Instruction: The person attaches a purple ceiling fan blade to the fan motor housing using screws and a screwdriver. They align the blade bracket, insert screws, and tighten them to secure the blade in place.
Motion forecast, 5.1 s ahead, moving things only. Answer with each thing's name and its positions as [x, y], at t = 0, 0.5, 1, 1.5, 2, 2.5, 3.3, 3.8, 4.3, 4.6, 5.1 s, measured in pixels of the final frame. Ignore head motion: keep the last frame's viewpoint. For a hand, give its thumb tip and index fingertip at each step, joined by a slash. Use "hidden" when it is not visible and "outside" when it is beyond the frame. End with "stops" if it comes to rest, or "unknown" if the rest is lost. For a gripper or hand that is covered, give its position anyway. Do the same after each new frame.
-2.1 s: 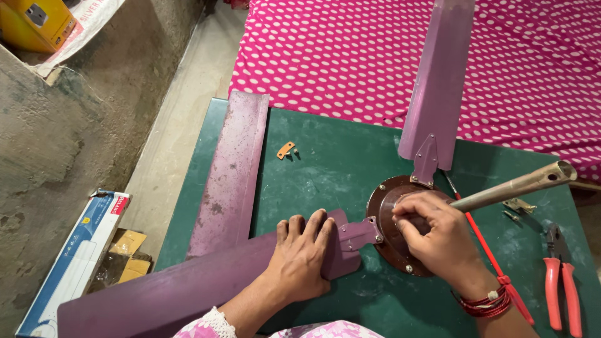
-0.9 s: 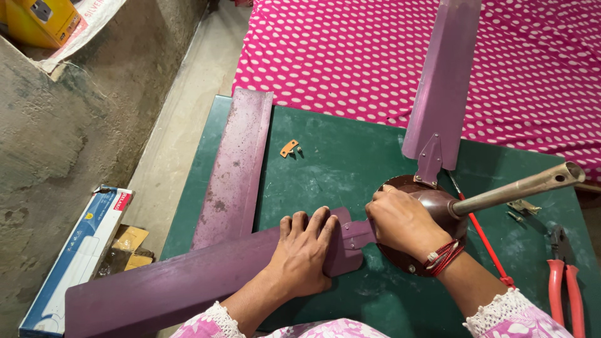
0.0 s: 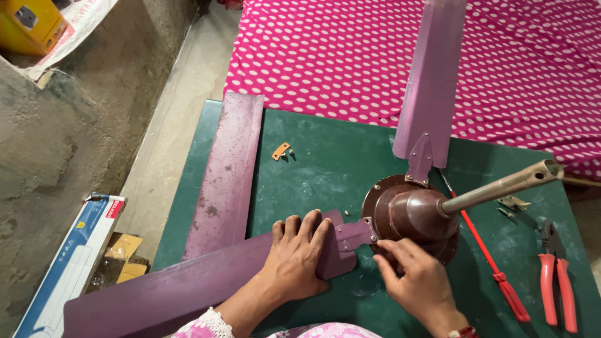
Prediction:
small metal screw: [347, 212] [347, 212] [347, 212] [347, 212] [347, 212] hidden hidden hidden hidden [394, 226] [399, 224]
left hand: [323, 288]/[325, 218] [348, 223]/[343, 211] [346, 225]/[346, 220] [346, 223]/[351, 219] [346, 226]/[354, 219] [327, 195]/[316, 191] [339, 205]/[344, 198] [359, 217]/[367, 215] [360, 222]/[367, 215] [362, 228]/[367, 217] [363, 224]/[369, 212]
right hand: [378, 258]/[380, 243] [368, 256]/[378, 216] [358, 245]/[371, 217] [358, 246]/[368, 214] [361, 245]/[366, 216] [369, 247]/[376, 206] [371, 251]/[377, 208] stops

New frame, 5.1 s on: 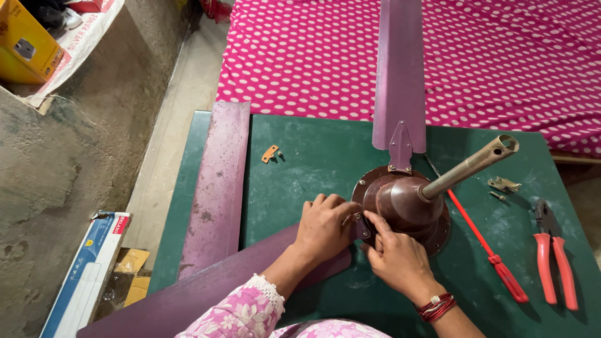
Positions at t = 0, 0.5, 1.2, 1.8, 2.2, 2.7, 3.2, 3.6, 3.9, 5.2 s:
left hand: [351, 221]/[357, 209] [357, 219]/[356, 212] [357, 219]/[355, 212] [356, 221]/[356, 212] [356, 221]/[353, 212] [353, 221]/[354, 212] [352, 223]/[357, 212] [352, 222]/[356, 213] [354, 222]/[355, 213] [361, 238]/[356, 228]
right hand: [367, 247]/[367, 208] [366, 246]/[368, 222] [367, 248]/[368, 222] [366, 247]/[371, 227] [366, 248]/[370, 227] [367, 248]/[370, 226] [367, 248]/[370, 227] [368, 248]/[370, 227] [367, 249]/[369, 227] [371, 251]/[374, 232]

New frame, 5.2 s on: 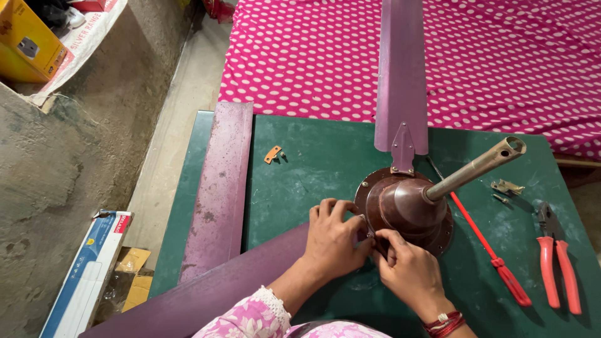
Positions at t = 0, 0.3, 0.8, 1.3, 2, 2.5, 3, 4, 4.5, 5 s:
dark purple fan blade with bracket: [221, 290] [221, 291] [222, 294] [224, 294] [235, 279] [230, 294] [236, 281] [221, 295] stops
long red screwdriver: [481, 238] [481, 238] [481, 238] [481, 238] [472, 217] outside [588, 81] [458, 154] stops
left hand: [364, 239]/[360, 229] [366, 239]/[366, 232] [368, 243]/[366, 228] [366, 266]/[357, 218] [364, 253]/[349, 206] [368, 251]/[352, 211] [360, 261]/[332, 213] [350, 280]/[346, 211] [346, 275]/[348, 207] [345, 278]/[351, 207]
right hand: [375, 253]/[378, 234] [374, 255]/[376, 234] [376, 254]/[377, 232] [419, 242]/[422, 237] [481, 237]/[478, 222] [595, 194]/[587, 192] [591, 107]/[568, 119] [427, 176]/[419, 174] stops

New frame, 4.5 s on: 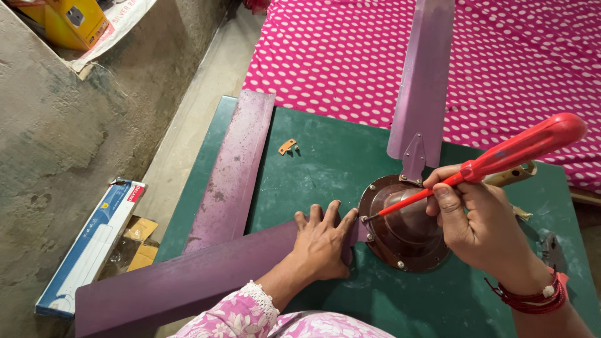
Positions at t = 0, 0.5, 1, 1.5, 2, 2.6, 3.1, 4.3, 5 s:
long red screwdriver: [470, 172] [469, 169] [452, 172] [448, 173] [446, 164] [432, 159] [455, 168] [492, 176] [481, 182]
right hand: [438, 191]/[428, 186] [437, 188]/[426, 183] [409, 197]/[407, 189] [404, 205]/[396, 194] [402, 199]/[395, 190] [390, 204]/[384, 187] [391, 203]/[394, 198] [402, 201]/[418, 199] [399, 201]/[409, 201]

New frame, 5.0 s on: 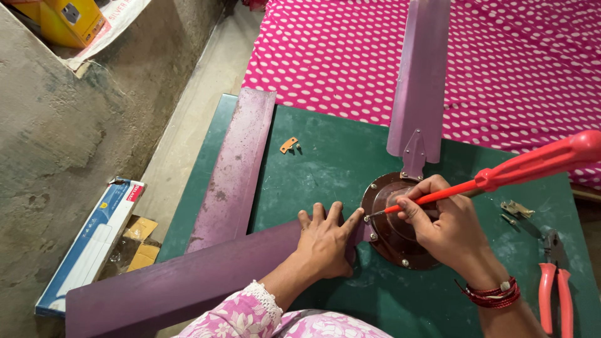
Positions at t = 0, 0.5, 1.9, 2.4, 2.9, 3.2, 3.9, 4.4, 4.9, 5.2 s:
long red screwdriver: [484, 180] [486, 183] [473, 179] [475, 183] [467, 178] [453, 170] [452, 159] [455, 169] [465, 160] [469, 165]
right hand: [401, 200]/[411, 200] [403, 202]/[405, 202] [408, 206]/[404, 203] [407, 207]/[406, 204] [404, 209]/[396, 202] [397, 205]/[391, 197] [395, 206]/[387, 191] [387, 206]/[387, 201] [393, 209]/[387, 199] [392, 208]/[391, 199]

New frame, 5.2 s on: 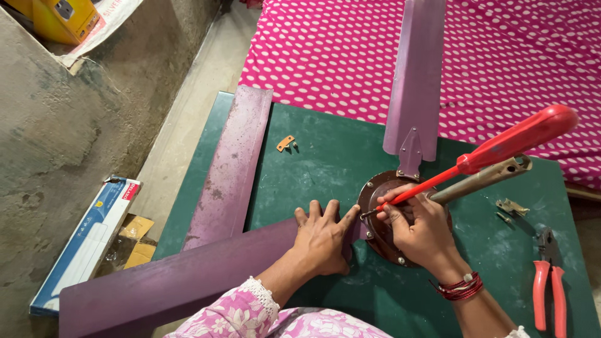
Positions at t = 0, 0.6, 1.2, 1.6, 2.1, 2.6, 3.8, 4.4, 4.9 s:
long red screwdriver: [466, 164] [470, 173] [472, 177] [458, 178] [460, 191] [465, 189] [463, 165] [493, 164] [526, 179]
left hand: [341, 273]/[356, 206] [340, 274]/[357, 207] [341, 274]/[357, 206] [340, 274]/[357, 207] [341, 276]/[357, 206] [339, 275]/[356, 206] [341, 277]/[358, 207] [367, 237]/[371, 218] [374, 251]/[366, 229]
right hand: [390, 208]/[388, 198] [391, 210]/[384, 205] [389, 212]/[383, 205] [384, 215]/[379, 205] [385, 219]/[378, 210] [387, 219]/[380, 210] [380, 209]/[383, 202] [385, 216]/[384, 204] [411, 222]/[410, 218]

